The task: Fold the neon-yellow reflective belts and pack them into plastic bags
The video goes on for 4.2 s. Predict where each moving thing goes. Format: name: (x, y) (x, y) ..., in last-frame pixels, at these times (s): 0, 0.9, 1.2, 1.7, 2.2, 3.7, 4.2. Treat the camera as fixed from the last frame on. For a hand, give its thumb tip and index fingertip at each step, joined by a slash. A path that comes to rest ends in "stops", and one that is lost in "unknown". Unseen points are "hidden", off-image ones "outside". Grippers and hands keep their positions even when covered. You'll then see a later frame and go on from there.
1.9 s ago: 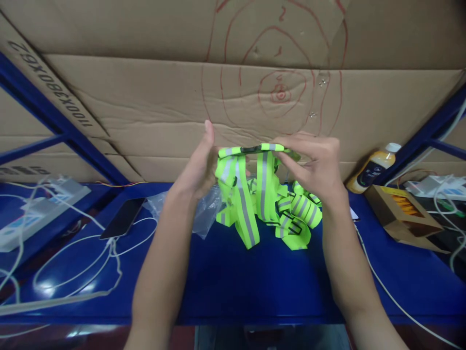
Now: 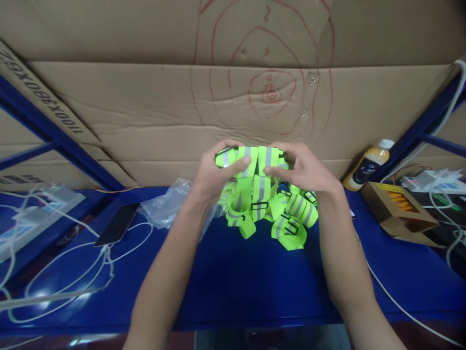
neon-yellow reflective belt: (251, 173) (248, 175) (242, 170) (237, 162) (246, 166) (234, 164) (257, 172)
left hand: (254, 156)/(243, 151) (251, 181)/(252, 160) (221, 135)/(241, 163) (240, 174)/(236, 158) (250, 176)/(251, 162) (229, 147)/(226, 130) (250, 170)/(257, 162)
right hand: (259, 173)/(266, 169) (255, 185)/(265, 182) (259, 162)/(246, 159) (241, 174)/(237, 153) (246, 179)/(243, 158) (228, 169)/(229, 177) (258, 180)/(258, 168)

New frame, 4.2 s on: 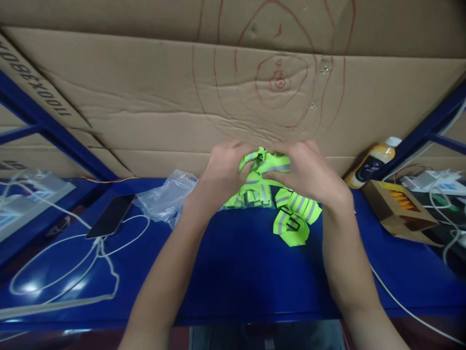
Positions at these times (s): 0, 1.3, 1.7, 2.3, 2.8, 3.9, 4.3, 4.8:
neon-yellow reflective belt: (262, 165) (247, 165) (249, 164) (273, 155) (282, 158) (275, 172) (261, 157) (260, 152)
clear plastic bag: (202, 212) (202, 212) (202, 212) (219, 171) (240, 165) (230, 172) (252, 179) (252, 179)
left hand: (255, 162)/(263, 155) (251, 175)/(253, 147) (245, 168)/(232, 123) (228, 179)/(217, 154) (255, 178)/(252, 143) (279, 201)/(272, 154) (268, 184)/(254, 156) (265, 182)/(258, 157)
right hand: (263, 173)/(264, 161) (245, 163)/(233, 164) (243, 165)/(243, 156) (267, 156)/(266, 147) (270, 163)/(275, 160) (250, 158)/(273, 156) (265, 192)/(258, 144) (249, 172)/(258, 146)

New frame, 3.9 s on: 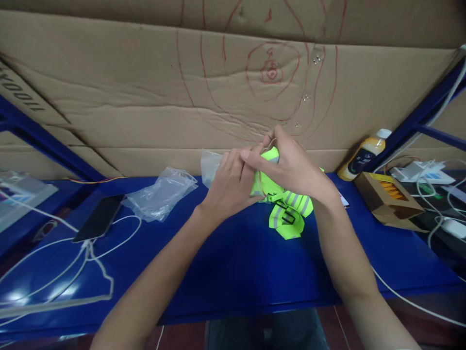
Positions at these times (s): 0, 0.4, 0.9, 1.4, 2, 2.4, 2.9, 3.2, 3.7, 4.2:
neon-yellow reflective belt: (268, 165) (253, 151) (253, 146) (242, 159) (240, 175) (241, 186) (238, 189) (247, 174) (250, 174) (246, 176)
clear plastic bag: (222, 167) (246, 174) (247, 174) (237, 193) (234, 192) (235, 195) (237, 187) (244, 172) stops
left hand: (274, 196)/(265, 148) (262, 178)/(247, 150) (259, 176)/(251, 151) (260, 175)/(252, 142) (257, 182)/(249, 145) (259, 179)/(256, 153) (233, 161)/(237, 136) (233, 141)/(232, 150) (232, 147)/(228, 154) (230, 151)/(226, 159)
right hand: (242, 151)/(266, 150) (258, 185)/(249, 136) (242, 166)/(250, 139) (242, 170)/(248, 167) (221, 190)/(243, 184) (222, 201)/(240, 188) (240, 152)/(246, 152) (247, 132)/(262, 148) (254, 136)/(263, 147) (249, 145)/(258, 155)

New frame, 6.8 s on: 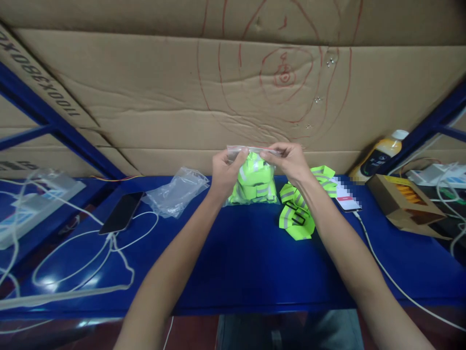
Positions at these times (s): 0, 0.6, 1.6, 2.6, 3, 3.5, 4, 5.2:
neon-yellow reflective belt: (254, 176) (252, 180) (251, 185) (234, 189) (236, 190) (240, 182) (240, 182) hidden
clear plastic bag: (253, 174) (252, 178) (251, 183) (234, 189) (236, 190) (240, 181) (240, 180) hidden
neon-yellow reflective belt: (296, 212) (296, 212) (296, 212) (296, 212) (296, 212) (297, 209) (296, 209) (299, 145)
left hand: (249, 148)/(249, 155) (248, 148)/(247, 157) (252, 159)/(246, 161) (234, 164)/(238, 162) (234, 167)/(240, 166) (229, 178)/(231, 175) (249, 189)/(252, 188) (260, 132)/(257, 99)
right hand: (257, 157)/(263, 156) (261, 153)/(265, 152) (248, 163)/(256, 165) (231, 181)/(228, 170) (234, 183)/(231, 169) (302, 192)/(307, 188) (301, 201)/(305, 188) (302, 119)/(289, 133)

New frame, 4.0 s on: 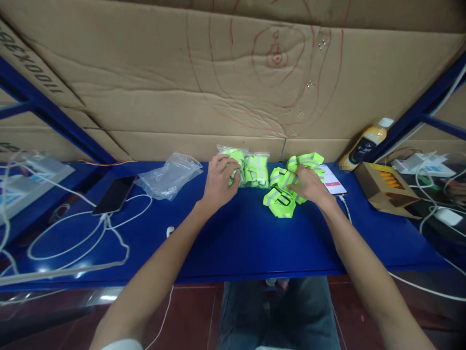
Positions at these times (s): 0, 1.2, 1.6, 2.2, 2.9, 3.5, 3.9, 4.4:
neon-yellow reflective belt: (284, 192) (272, 102) (281, 85) (265, 95) (268, 102) (268, 116) (271, 110) (279, 119)
left hand: (240, 172)/(243, 171) (247, 110)/(243, 75) (269, 122)/(272, 102) (266, 111)/(262, 106) (257, 117)/(263, 103) (256, 118)/(252, 100) (249, 125)/(250, 114) (249, 128)/(238, 133)
right hand: (290, 186)/(295, 174) (287, 97)/(277, 114) unknown

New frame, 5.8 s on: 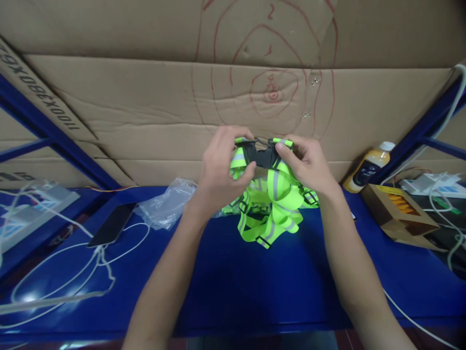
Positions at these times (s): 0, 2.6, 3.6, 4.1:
neon-yellow reflective belt: (268, 191) (258, 224) (258, 221) (257, 210)
left hand: (257, 166)/(256, 145) (236, 153)/(245, 153) (281, 188)/(268, 153) (260, 178)/(251, 153)
right hand: (271, 148)/(281, 162) (300, 128)/(302, 131) (274, 144)/(276, 153) (278, 143)/(273, 145)

